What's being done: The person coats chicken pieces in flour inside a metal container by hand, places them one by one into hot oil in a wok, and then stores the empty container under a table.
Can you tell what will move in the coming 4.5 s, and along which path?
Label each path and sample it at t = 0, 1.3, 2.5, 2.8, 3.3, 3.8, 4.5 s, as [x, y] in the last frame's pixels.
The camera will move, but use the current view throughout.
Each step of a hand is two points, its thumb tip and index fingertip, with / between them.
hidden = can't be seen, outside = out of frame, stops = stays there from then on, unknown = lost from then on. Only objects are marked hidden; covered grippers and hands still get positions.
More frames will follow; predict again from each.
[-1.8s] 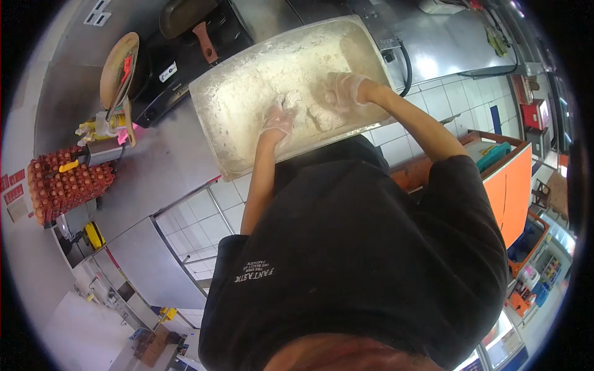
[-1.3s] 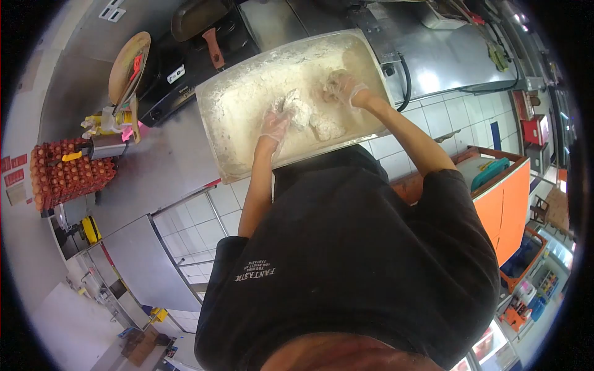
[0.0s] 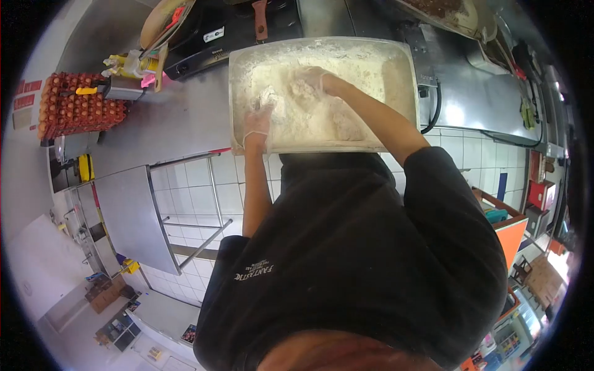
flour-coated chicken piece: [270, 100] [276, 106] [295, 108] [302, 105] [341, 88] [354, 83] [393, 57]
left hand: [273, 106]/[269, 109] [279, 104]/[266, 104] [294, 108]/[289, 105] [301, 109]/[292, 94] [300, 116]/[282, 102] [304, 125]/[286, 109] [302, 129]/[292, 117]
right hand: [295, 82]/[295, 84] [311, 125]/[311, 112] [318, 102]/[304, 86] [321, 106]/[307, 96] [353, 89]/[347, 78] [362, 84]/[364, 81] [404, 49]/[394, 37]

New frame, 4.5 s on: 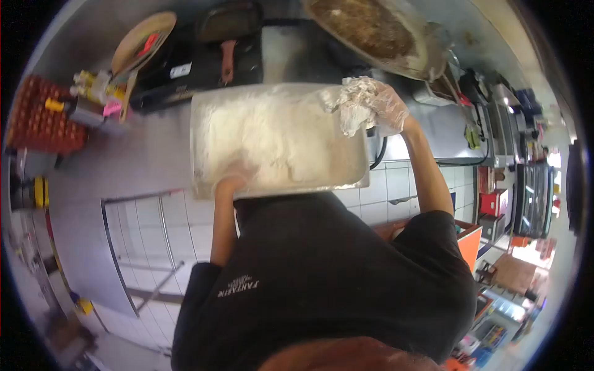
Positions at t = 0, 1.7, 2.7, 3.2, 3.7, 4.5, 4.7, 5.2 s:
flour-coated chicken piece: [303, 168] [303, 168] [289, 158] [289, 147] [301, 136] [368, 35] [380, 27] [404, 29]
left hand: [257, 172]/[247, 159] [275, 162]/[264, 142] [265, 171]/[263, 164] [272, 172]/[262, 167] [272, 170]/[260, 153] [274, 174]/[261, 166] stops
right hand: [360, 99]/[351, 87] [349, 41]/[346, 30] [290, 156]/[291, 151] [290, 150]/[297, 144] [297, 136]/[299, 124] [382, 45]/[379, 35] [392, 36]/[388, 24] [405, 42]/[401, 33]

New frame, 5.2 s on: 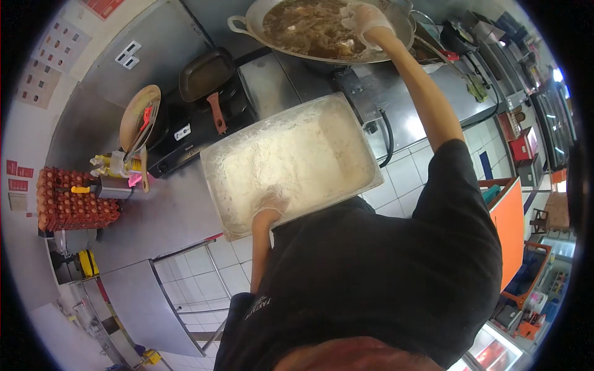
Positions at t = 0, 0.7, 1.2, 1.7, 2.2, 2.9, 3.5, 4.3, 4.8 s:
left hand: [288, 199]/[278, 195] [275, 169]/[275, 167] [294, 184]/[292, 179] [282, 172]/[279, 169] [276, 174]/[261, 163] [281, 183]/[275, 172] [265, 167]/[282, 164] [261, 188]/[250, 175] [188, 173]/[174, 161]
right hand: [357, 30]/[350, 23] [295, 184]/[293, 175] [304, 186]/[299, 187] [303, 196]/[300, 188] [315, 168]/[316, 163] [283, 162]/[285, 162] [284, 165]/[284, 165] [304, 135]/[302, 135] [305, 140]/[309, 135]

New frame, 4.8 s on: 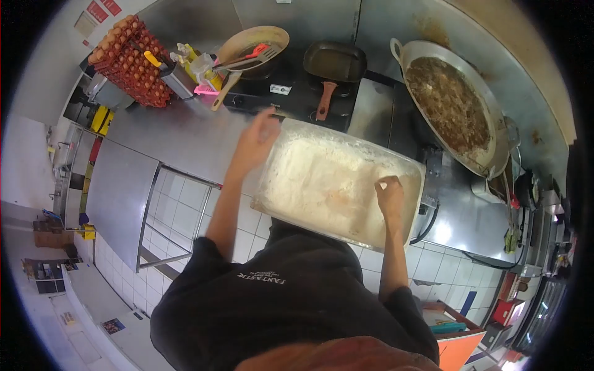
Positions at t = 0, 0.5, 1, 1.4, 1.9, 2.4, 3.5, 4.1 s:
large metal flour container: [340, 184] [340, 184] [340, 184] [340, 184] [340, 184] [340, 184] [287, 211] [218, 279]
left hand: [279, 131]/[273, 111] [270, 16]/outside [274, 9]/outside [275, 8]/outside [274, 4]/outside [273, 4]/outside [170, 150]/[173, 132] [149, 255]/[151, 243]
right hand: [378, 183]/[383, 180] [346, 191]/[350, 191] [332, 217]/[345, 216] [327, 215]/[339, 214] [328, 213]/[341, 214] [328, 218]/[343, 220] [260, 242]/[267, 237] [197, 297]/[207, 295]

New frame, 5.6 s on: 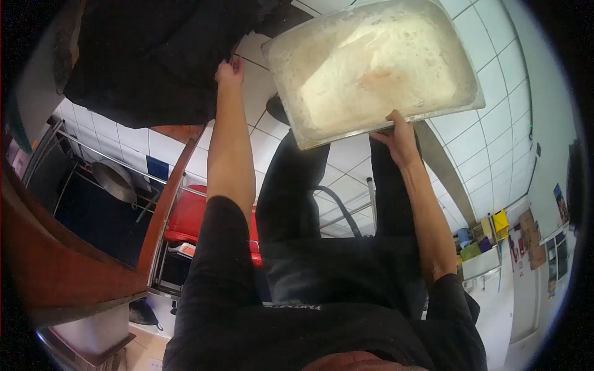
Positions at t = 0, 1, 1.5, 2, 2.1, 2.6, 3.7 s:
large metal flour container: [373, 72] [239, 57] hidden hidden hidden hidden hidden
black cloth cover: [158, 60] [182, 31] [187, 92] [187, 92] [187, 92] [187, 92] hidden
left hand: [218, 59]/[226, 57] [122, 144]/[131, 129] [257, 219]/[256, 211] [328, 311]/[324, 300] [331, 308]/[326, 296] [266, 309]/[263, 287] unknown
right hand: [388, 117]/[382, 110] [213, 105]/[226, 92] [411, 142]/[411, 139] [536, 241]/[539, 235] [548, 234]/[551, 227] unknown

